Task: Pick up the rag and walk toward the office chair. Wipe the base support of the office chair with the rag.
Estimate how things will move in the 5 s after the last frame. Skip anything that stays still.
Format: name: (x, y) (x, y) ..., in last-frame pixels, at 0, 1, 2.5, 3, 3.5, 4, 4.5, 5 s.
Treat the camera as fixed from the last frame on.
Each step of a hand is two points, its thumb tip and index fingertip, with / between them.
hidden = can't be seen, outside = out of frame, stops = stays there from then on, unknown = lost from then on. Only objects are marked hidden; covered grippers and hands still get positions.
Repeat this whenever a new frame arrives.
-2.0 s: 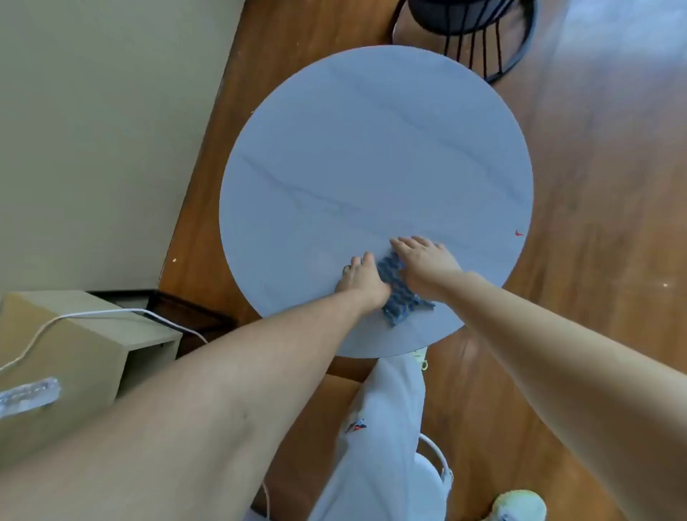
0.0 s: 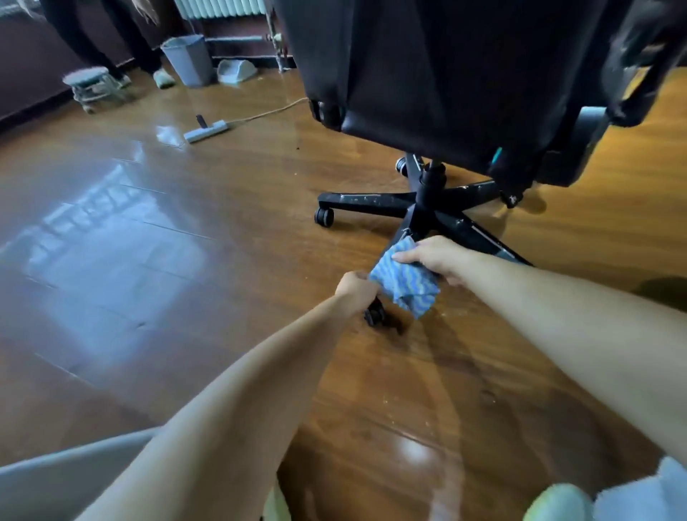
blue patterned rag: (406, 279) (430, 273) (406, 274) (409, 261) (394, 293) (402, 280) (415, 247) (420, 226)
left hand: (377, 294)/(378, 290) (375, 282)/(373, 291) (381, 306)/(391, 316) (382, 293)/(389, 299) (383, 295)/(389, 299) (380, 295)/(388, 281) (389, 280)/(392, 270) (390, 281)/(392, 271)
right hand: (393, 263)/(400, 266) (436, 252)/(435, 256) (405, 303)/(403, 275) (407, 288)/(410, 262) (392, 323)/(393, 293) (396, 316)/(400, 283) (421, 274)/(416, 245) (419, 245)/(418, 218)

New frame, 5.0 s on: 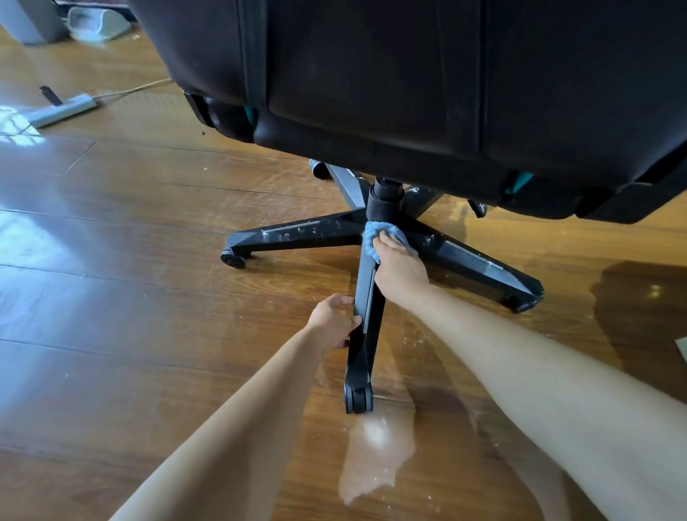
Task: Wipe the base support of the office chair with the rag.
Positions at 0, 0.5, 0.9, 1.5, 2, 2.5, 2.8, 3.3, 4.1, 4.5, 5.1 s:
blue patterned rag: (383, 238) (377, 234) (373, 236) (369, 242) (370, 266) (365, 279) (353, 338) (353, 318) (352, 333) (360, 288) (377, 249)
left hand: (355, 317)/(355, 301) (357, 316)/(352, 307) (357, 315)/(350, 312) (349, 327)/(348, 323) (328, 334)/(336, 321) (327, 329)/(339, 317) (322, 331)/(334, 316) (316, 319)/(324, 306) (319, 326)/(328, 311) (335, 319)/(341, 313) (384, 326)/(353, 290)
right hand: (384, 263)/(379, 228) (379, 256)/(363, 229) (392, 258)/(367, 247) (381, 267)/(356, 249) (380, 294)/(350, 276) (369, 309)/(346, 296) (364, 366)/(346, 368) (375, 298)/(352, 296) (376, 349)/(345, 348) (379, 317)/(360, 316) (396, 290)/(383, 256)

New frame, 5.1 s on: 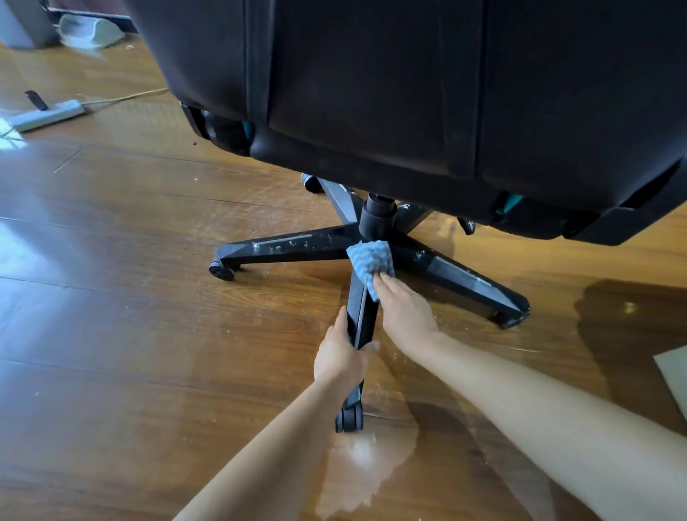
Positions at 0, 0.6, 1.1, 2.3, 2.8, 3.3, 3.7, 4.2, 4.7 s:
blue patterned rag: (370, 263) (363, 257) (357, 286) (417, 295) (396, 275) (374, 255) (331, 250) (339, 268) (327, 269)
black office chair with wheeled base: (377, 220) (377, 220) (377, 220) (345, 234) (342, 234) (339, 235) (341, 224) (336, 232) (336, 232)
left hand: (377, 340)/(345, 304) (372, 340)/(341, 302) (362, 363)/(343, 310) (244, 340)/(239, 307) unknown
right hand: (388, 304)/(376, 270) (380, 281)/(361, 253) (374, 312)/(356, 299) (407, 259)/(409, 265) unknown

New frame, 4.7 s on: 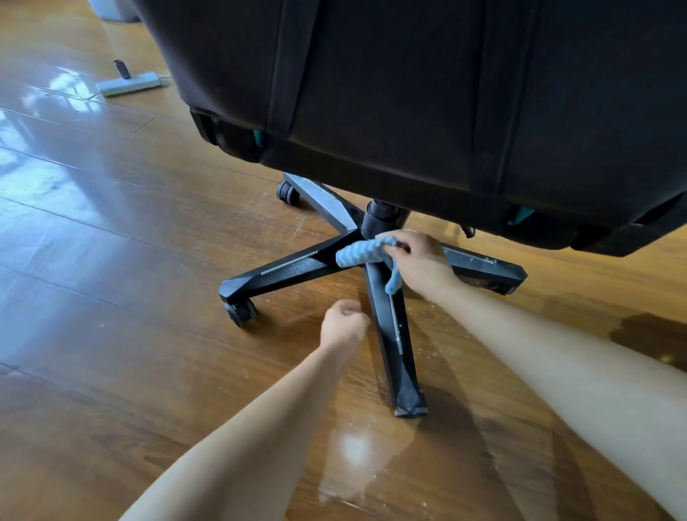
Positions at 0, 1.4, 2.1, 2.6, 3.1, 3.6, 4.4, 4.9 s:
blue patterned rag: (371, 257) (392, 258) (386, 284) (388, 298) (395, 315) (393, 305) (400, 344) (411, 351)
left hand: (364, 324)/(362, 309) (390, 313)/(367, 292) (385, 315)/(369, 291) (385, 318)/(379, 298) (380, 328)/(368, 296) (384, 325)/(369, 298) (374, 348)/(374, 319) (384, 330)/(376, 330)
right hand: (389, 243)/(380, 237) (395, 285)/(398, 281) (410, 312)/(389, 283) (418, 328)/(394, 302) (427, 352)/(404, 320) (425, 337)/(402, 308) (435, 383)/(410, 347) (441, 390)/(419, 353)

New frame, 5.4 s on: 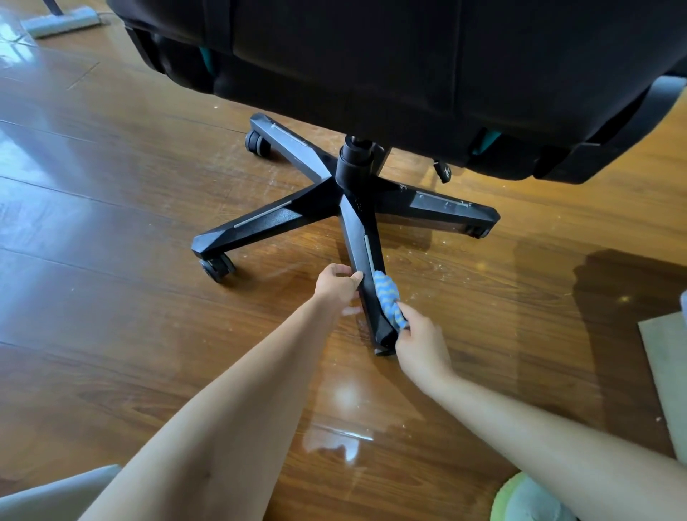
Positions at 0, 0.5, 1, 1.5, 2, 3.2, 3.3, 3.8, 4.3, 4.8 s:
blue patterned rag: (389, 298) (375, 213) (372, 208) (357, 194) (345, 203) (360, 259) (366, 301) (373, 281) (375, 269) (365, 237)
left hand: (358, 275)/(350, 271) (358, 275)/(342, 235) (361, 275)/(345, 235) (362, 273)/(363, 293) (365, 298)/(368, 306) (325, 287)/(328, 280) (326, 283)/(328, 277) (332, 281)/(338, 277) (334, 282)/(342, 280) (340, 282)/(344, 278)
right hand: (410, 332)/(392, 303) (387, 234)/(378, 217) (382, 231)/(381, 206) (360, 221)/(348, 191) (334, 232)/(336, 232) (382, 281)/(353, 271) (395, 322)/(368, 317) (388, 319)/(379, 322) (418, 296)/(377, 276) (396, 260)/(368, 235)

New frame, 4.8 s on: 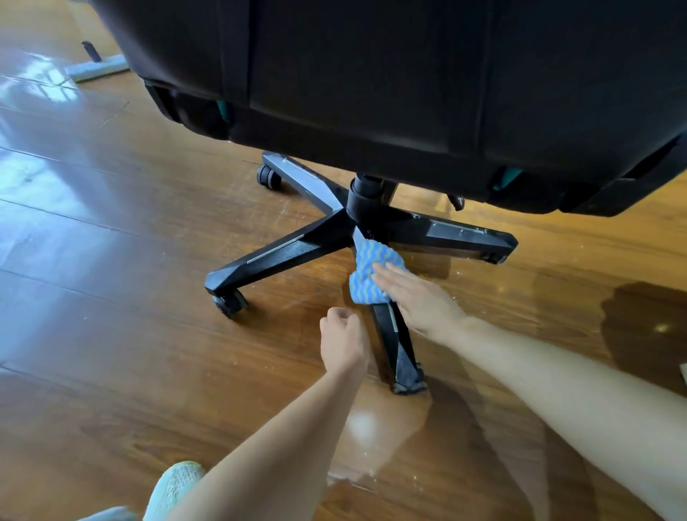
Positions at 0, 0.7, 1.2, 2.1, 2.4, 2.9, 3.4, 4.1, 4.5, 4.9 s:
blue patterned rag: (374, 271) (376, 256) (397, 283) (433, 309) (432, 293) (430, 266) (428, 240) (385, 195) (336, 246) (326, 234)
black office chair with wheeled base: (366, 201) (366, 201) (366, 201) (366, 203) (352, 201) (332, 199) stops
left hand: (348, 317)/(352, 312) (393, 315)/(353, 281) (391, 306)/(357, 285) (393, 338)/(343, 294) unknown
right hand: (406, 295)/(376, 269) (394, 278)/(384, 254) (415, 295)/(396, 293) (427, 291)/(432, 293) unknown

